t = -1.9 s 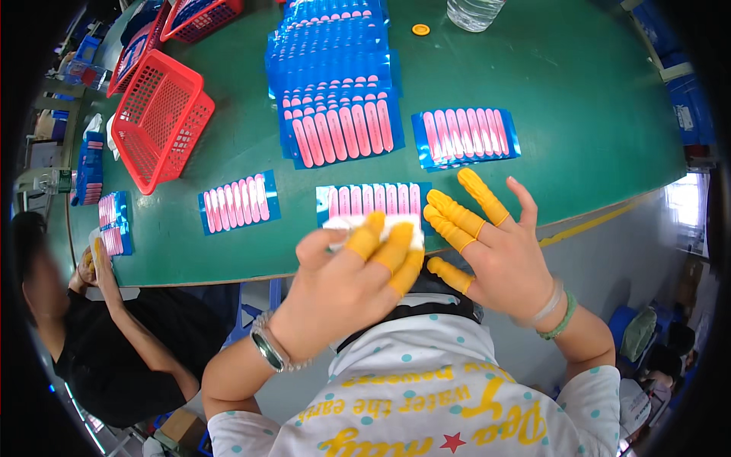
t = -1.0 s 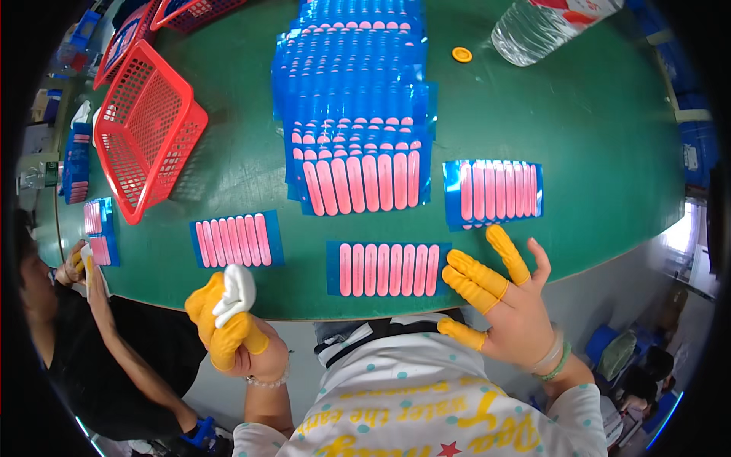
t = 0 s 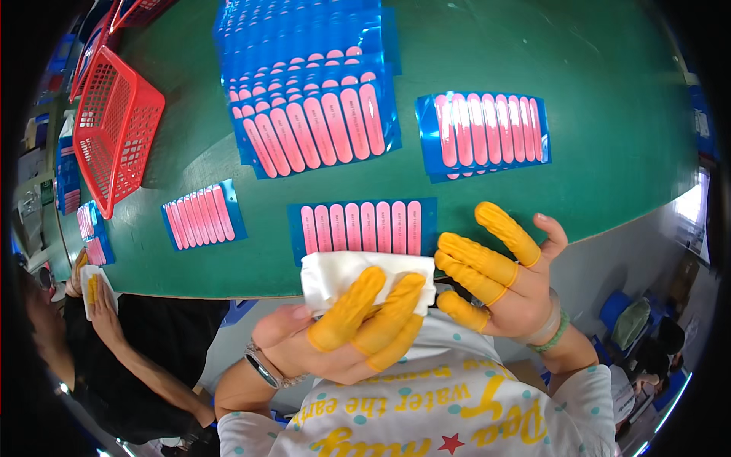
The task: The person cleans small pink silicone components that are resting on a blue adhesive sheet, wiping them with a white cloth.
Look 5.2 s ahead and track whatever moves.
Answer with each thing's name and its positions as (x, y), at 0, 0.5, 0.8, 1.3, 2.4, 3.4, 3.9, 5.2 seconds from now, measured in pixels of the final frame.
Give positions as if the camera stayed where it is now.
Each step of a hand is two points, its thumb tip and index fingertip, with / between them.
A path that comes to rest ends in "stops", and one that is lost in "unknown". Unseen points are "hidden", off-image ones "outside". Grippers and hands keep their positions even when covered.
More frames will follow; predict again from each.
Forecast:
white cloth: (365, 282) (366, 202) (229, 264) (220, 248) (244, 256) (273, 238) (303, 222) (311, 235)
blue sheet with pink silicone strips: (363, 228) (363, 232) (360, 235) (370, 232) (479, 187) (485, 131) stops
blue sheet with pink silicone strips: (316, 131) (316, 131) (316, 131) (316, 131) (316, 131) (342, 228) (356, 221) (355, 226)
left hand: (365, 321)/(389, 310) (377, 267)/(409, 247) (249, 287)/(243, 271) (226, 278)/(209, 258) (264, 269)/(268, 270) (300, 269)/(305, 262) (321, 277)/(339, 247) (339, 278)/(355, 254)
right hand: (446, 289)/(453, 267) (437, 288)/(449, 268) (442, 289)/(441, 259) (454, 276)/(449, 255) (528, 241)/(518, 228) (383, 317)/(382, 242) (394, 309)/(385, 245) (397, 301)/(406, 231)

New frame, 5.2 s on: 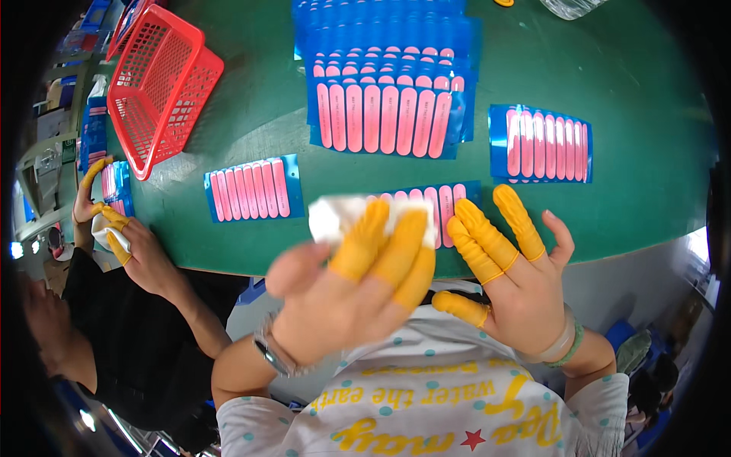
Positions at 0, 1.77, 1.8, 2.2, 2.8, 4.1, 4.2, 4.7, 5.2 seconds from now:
white cloth: (371, 222) (420, 171) (416, 191) (404, 264) (259, 205) (348, 201) (352, 243) (362, 265) (286, 225)
left hand: (392, 267)/(413, 245) (435, 257)/(460, 225) (431, 260)/(455, 230) (409, 312)/(431, 288) (273, 231)/(271, 223) (374, 253)/(391, 245) (372, 280)/(388, 272) (377, 309)/(396, 297) (318, 252)/(320, 245)
right hand: (442, 295)/(461, 228) (467, 283)/(483, 239) (467, 283)/(482, 239) (467, 288)/(479, 233) (490, 278)/(502, 237) (436, 281)/(443, 230) stops

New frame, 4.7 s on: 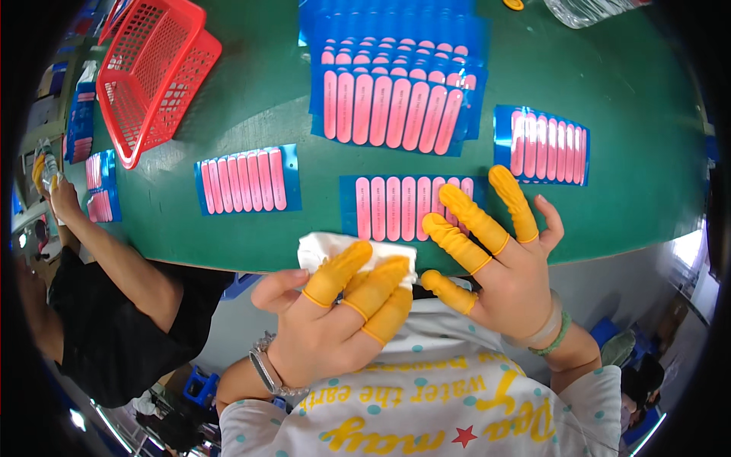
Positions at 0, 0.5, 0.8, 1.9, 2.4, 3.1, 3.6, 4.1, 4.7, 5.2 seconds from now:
white cloth: (356, 260) (279, 219) (348, 249) (320, 236) (334, 237) (308, 197) (273, 220) (276, 222) (273, 227) (285, 223)
blue sheet with pink silicone strips: (412, 208) (413, 211) (412, 208) (409, 206) (413, 204) (405, 205) (410, 205) (411, 208) (535, 182) (547, 144)
left hand: (372, 306)/(392, 293) (312, 247)/(315, 240) (365, 296)/(378, 278) (347, 271)/(366, 264) (358, 275)/(375, 260) (340, 243)/(356, 220) (308, 243)/(311, 243) (311, 242)/(313, 246) (302, 245)/(306, 250) (319, 242)/(322, 249)
right hand: (432, 277)/(436, 226) (431, 280)/(436, 227) (432, 274)/(434, 224) (437, 271)/(435, 224) (438, 270)/(437, 222) (434, 271)/(434, 226) (443, 274)/(444, 227) (467, 276)/(470, 238) (569, 241)/(562, 232) (468, 237)/(480, 160)

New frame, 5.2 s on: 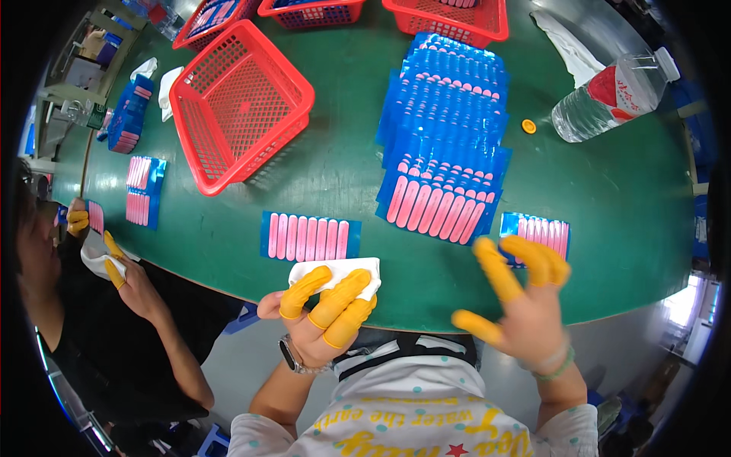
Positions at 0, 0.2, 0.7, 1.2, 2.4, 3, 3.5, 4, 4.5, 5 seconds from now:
white cloth: (335, 278) (337, 273) (382, 313) (381, 314) (383, 276) (388, 261) (395, 303) (407, 291) (420, 262) (430, 254)
blue sheet with pink silicone strips: (434, 210) (429, 240) (420, 287) (423, 289) (424, 281) (426, 282) (422, 281) stops
left hand: (358, 297)/(364, 302) (360, 294)/(367, 299) (385, 341)/(410, 327) (388, 350)/(406, 340) (401, 317)/(423, 301) (397, 314)/(425, 299) (396, 339)/(427, 327) (409, 331)/(436, 316) (424, 316)/(446, 304) (433, 309)/(457, 294)
right hand: (473, 304)/(488, 251) (432, 325)/(447, 266) (433, 344)/(437, 308) (442, 336)/(443, 306) (447, 334)/(451, 308) (447, 330)/(452, 306) (449, 331)/(451, 305) (457, 330)/(460, 307) (460, 334)/(469, 307) (459, 335)/(468, 307)

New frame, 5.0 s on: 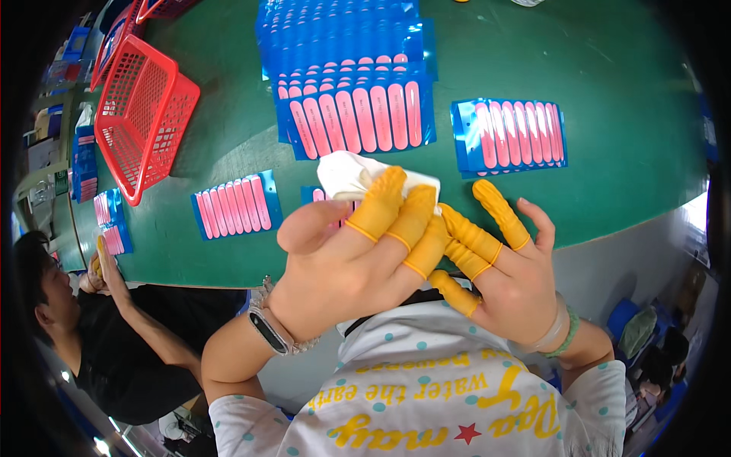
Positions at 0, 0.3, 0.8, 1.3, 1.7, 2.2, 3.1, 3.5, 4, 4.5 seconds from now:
white cloth: (375, 183) (373, 264) (232, 259) (239, 243) (243, 252) (239, 252) (276, 253) (278, 254) (296, 247) (359, 254)
blue sheet with pink silicone strips: (370, 213) (371, 216) (373, 219) (388, 213) (412, 221) (498, 210) (515, 144) stops
blue sheet with pink silicone strips: (356, 119) (356, 119) (356, 119) (356, 119) (356, 119) (356, 119) (356, 119) (356, 119) (390, 203) (394, 215)
left hand: (399, 251)/(423, 226) (384, 303)/(407, 285) (257, 272)/(262, 283) (259, 256)/(254, 252) (272, 260)/(269, 268) (264, 259)/(268, 266) (299, 269)/(304, 280) (302, 265)/(306, 279) (327, 265)/(332, 266) (363, 300)/(379, 280)
right hand: (446, 276)/(446, 239) (447, 279)/(445, 238) (448, 267)/(445, 236) (460, 266)/(462, 239) (472, 274)/(462, 264) (552, 244)/(547, 245) (409, 271)/(400, 219) (365, 261)/(358, 193) (407, 300)/(404, 242) (421, 294)/(418, 240)

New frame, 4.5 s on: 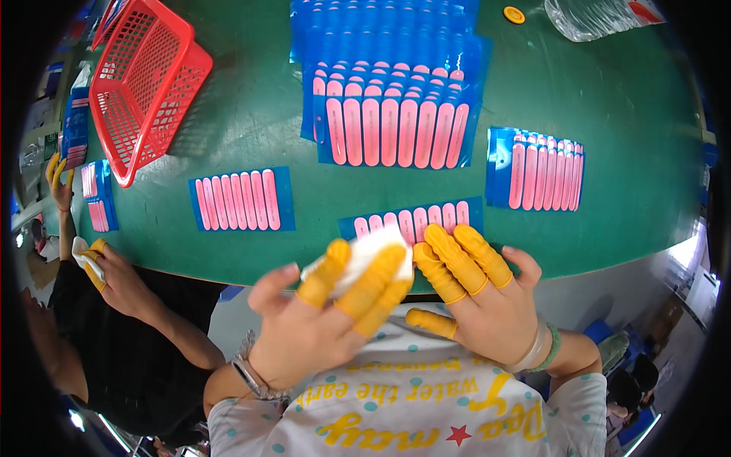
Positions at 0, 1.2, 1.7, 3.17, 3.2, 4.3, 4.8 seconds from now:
white cloth: (363, 259) (377, 277) (397, 274) (403, 265) (404, 269) (436, 194) (403, 287)
left hand: (362, 305)/(382, 288) (380, 319)/(405, 305) (393, 318)/(422, 303) (408, 291)/(440, 271) (405, 305)/(436, 286) (436, 261)/(469, 232) (400, 326)/(425, 315)
right hand: (420, 305)/(426, 253) (450, 294)/(458, 246) (452, 293)/(466, 246) (458, 288)/(472, 245) (459, 288)/(472, 245) (466, 291)/(481, 256) (465, 294)/(477, 246)

